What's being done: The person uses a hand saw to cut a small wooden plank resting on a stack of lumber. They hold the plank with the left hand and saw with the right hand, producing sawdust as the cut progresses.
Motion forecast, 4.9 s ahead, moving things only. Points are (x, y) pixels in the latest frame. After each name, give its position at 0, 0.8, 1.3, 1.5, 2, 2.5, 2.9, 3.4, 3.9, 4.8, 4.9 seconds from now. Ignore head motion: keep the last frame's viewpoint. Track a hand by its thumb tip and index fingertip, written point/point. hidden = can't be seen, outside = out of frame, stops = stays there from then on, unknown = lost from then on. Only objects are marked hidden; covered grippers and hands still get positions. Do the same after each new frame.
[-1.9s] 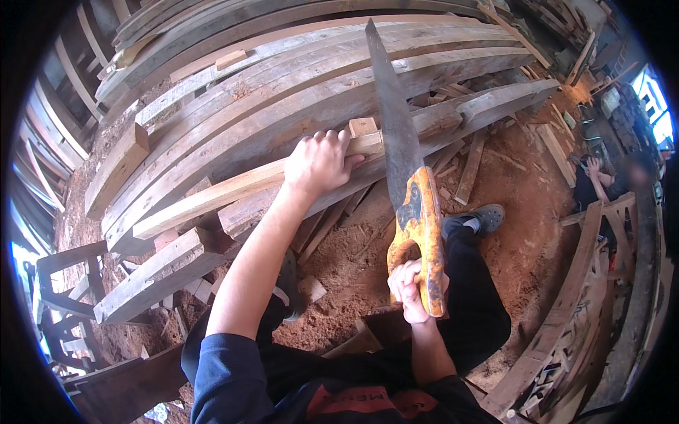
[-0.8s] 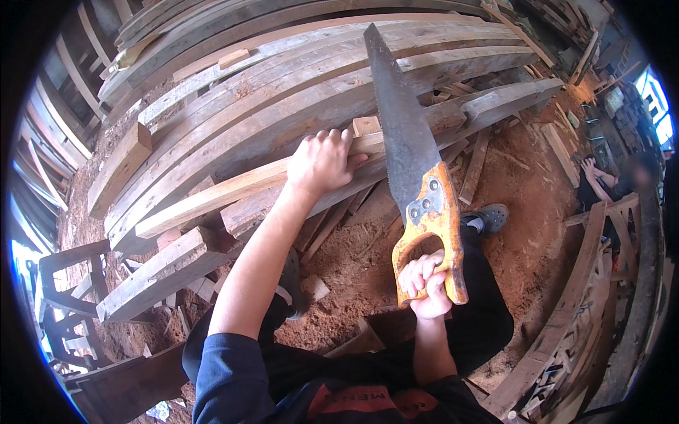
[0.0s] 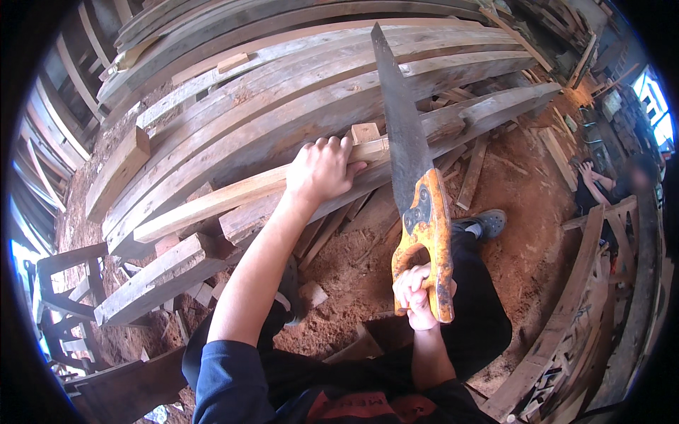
hand saw with orange handle: (412, 178) (405, 177) (415, 176) (417, 177) (406, 174) (400, 151) (400, 182) (407, 193) (418, 183) (419, 186) (414, 164)
small pale wooden plank: (272, 180) (271, 181) (271, 180) (271, 181) (272, 181) (271, 176) (271, 183) (275, 175) (291, 166) stops
left hand: (363, 163)/(340, 148) (363, 164)/(340, 150) (363, 164)/(340, 151) (363, 164)/(340, 151) (363, 165)/(340, 150) (363, 164)/(341, 148) (357, 158)/(334, 143) (363, 164)/(342, 148) (383, 156)/(363, 140) (376, 160)/(356, 145) (375, 164)/(356, 149)
right hand: (403, 293)/(413, 290) (401, 295)/(406, 285) (448, 281)/(430, 280) (454, 281)/(435, 277) (412, 284)/(415, 279) (378, 254)/(387, 259) (382, 287)/(391, 285) (390, 302)/(397, 307) (393, 290)/(404, 285) (395, 298)/(407, 290) (386, 272)/(399, 265)

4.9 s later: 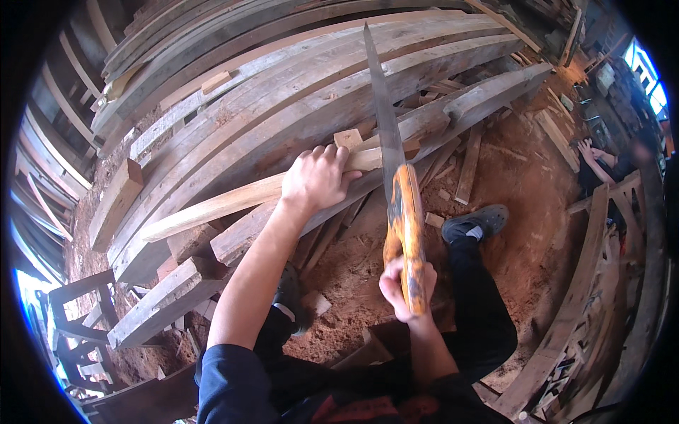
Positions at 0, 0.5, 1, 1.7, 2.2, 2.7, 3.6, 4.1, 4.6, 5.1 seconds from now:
hand saw with orange handle: (395, 170) (402, 167) (394, 158) (403, 164) (394, 158) (392, 155) (390, 154) (388, 139) (398, 191) (399, 185)
left hand: (358, 173)/(337, 159) (360, 171)/(340, 158) (357, 169)/(336, 157) (355, 169)/(336, 152) (353, 163)/(334, 147) (354, 163)/(335, 143) (354, 163)/(333, 148) (353, 156)/(335, 142) (358, 157)/(337, 139) (352, 160)/(334, 144)
right hand: (374, 283)/(388, 275) (392, 273)/(403, 271) (383, 263)/(395, 265) (394, 268)/(399, 260) (381, 260)/(389, 260) (385, 258)/(396, 260) (382, 256)/(394, 258) (376, 240)/(387, 244) (384, 280)/(390, 286) (385, 297)/(398, 297)

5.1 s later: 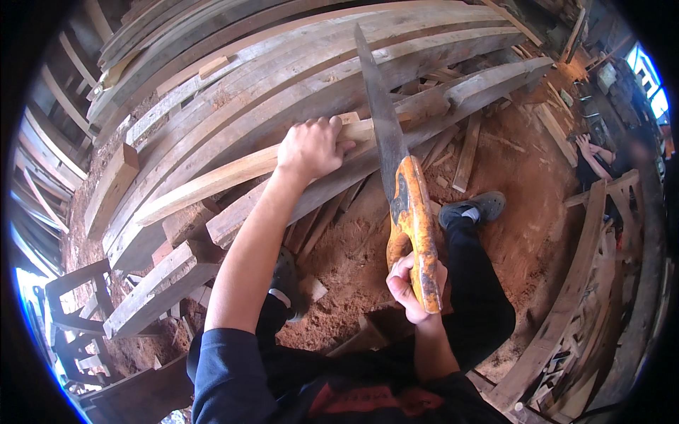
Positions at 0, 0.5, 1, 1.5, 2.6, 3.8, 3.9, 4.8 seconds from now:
hand saw with orange handle: (397, 166) (393, 138) (394, 170) (387, 126) (449, 164) (401, 150) (414, 156) (467, 192)
small pale wooden plank: (266, 161) (265, 162) (265, 159) (264, 165) (267, 168) (268, 168) (267, 168) (270, 180)
left hand: (349, 142)/(331, 126) (351, 145)/(331, 131) (348, 141)/(328, 124) (348, 150)/(328, 131) (349, 143)/(329, 129) (353, 147)/(334, 132) (351, 146)/(332, 131) (358, 154)/(326, 122)
right hand: (383, 279)/(396, 280) (384, 238)/(393, 239) (380, 278)/(386, 275) (372, 225)/(384, 231) (425, 288)/(441, 279) (393, 265)/(411, 262) (407, 276)/(422, 267) (458, 293)/(467, 287)

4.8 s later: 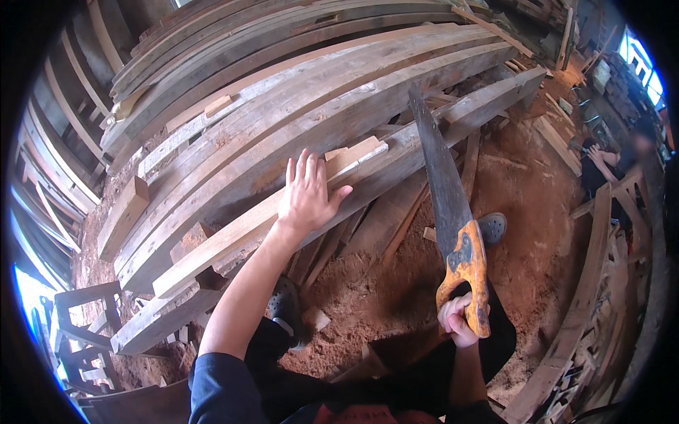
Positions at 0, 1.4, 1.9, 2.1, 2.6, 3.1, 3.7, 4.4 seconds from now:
hand saw with orange handle: (454, 217) (451, 215) (387, 182) (386, 178) (393, 182) (425, 204) (424, 207) (391, 182)
small pale wooden plank: (267, 215) (270, 214) (265, 214) (264, 204) (264, 205) (273, 208) (273, 197) (267, 194)
left hand: (348, 189)/(317, 160) (347, 198)/(332, 172) (348, 197)/(334, 174) (342, 185)/(327, 167) (342, 187)/(322, 166) (326, 201)/(302, 187) (323, 193)/(304, 177) (350, 182)/(329, 159)
right hand: (448, 319)/(459, 312) (426, 334)/(440, 323) (387, 288)/(401, 281) (386, 280)/(401, 274) (387, 292)/(402, 283) (415, 321)/(430, 308) (412, 323)/(428, 312) (397, 277)/(404, 274)

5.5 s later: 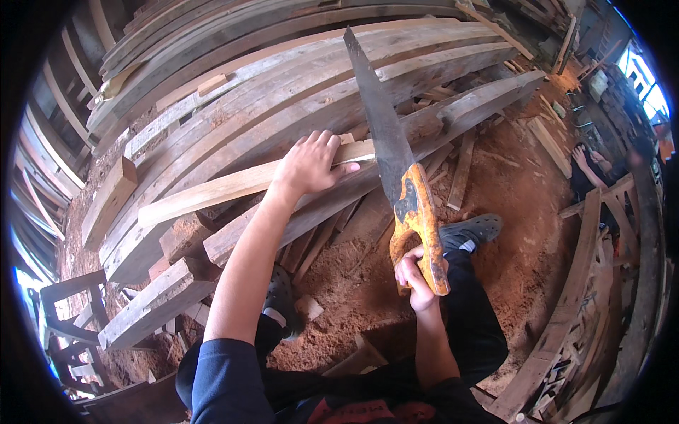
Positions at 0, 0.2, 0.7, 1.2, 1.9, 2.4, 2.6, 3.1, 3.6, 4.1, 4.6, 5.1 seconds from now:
hand saw with orange handle: (399, 170) (401, 171) (398, 172) (398, 173) (400, 184) (397, 171) (397, 178) (391, 186) (402, 196) (399, 176) (399, 167) (403, 170)
left hand: (359, 167)/(332, 142) (359, 168)/(333, 143) (360, 168)/(331, 143) (360, 169)/(332, 142) (356, 177)/(332, 154) stops
right hand: (405, 263)/(407, 262) (405, 263)/(408, 261) (401, 264)/(403, 264) (399, 266)/(403, 264) (399, 279)/(402, 279) (393, 274)/(400, 269) (383, 280)/(393, 277) (366, 288)/(382, 286) (391, 306)/(404, 295) (384, 282)/(399, 277) (377, 267)/(390, 260) (379, 269)/(391, 263)

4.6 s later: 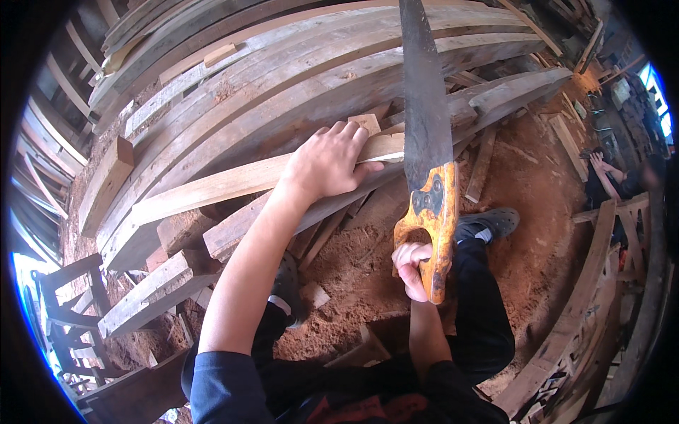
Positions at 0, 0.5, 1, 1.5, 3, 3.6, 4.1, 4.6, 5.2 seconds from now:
hand saw with orange handle: (429, 159) (433, 163) (424, 160) (426, 156) (429, 150) (425, 176) (437, 175) (453, 168) (436, 152)
right hand: (396, 269)/(410, 262) (398, 272)/(411, 265) (392, 266)/(408, 265) (411, 268)/(424, 269) (409, 252)/(423, 260) (393, 292)/(409, 296) (422, 291)/(438, 288) (418, 302)/(443, 295) (421, 270)/(439, 269)

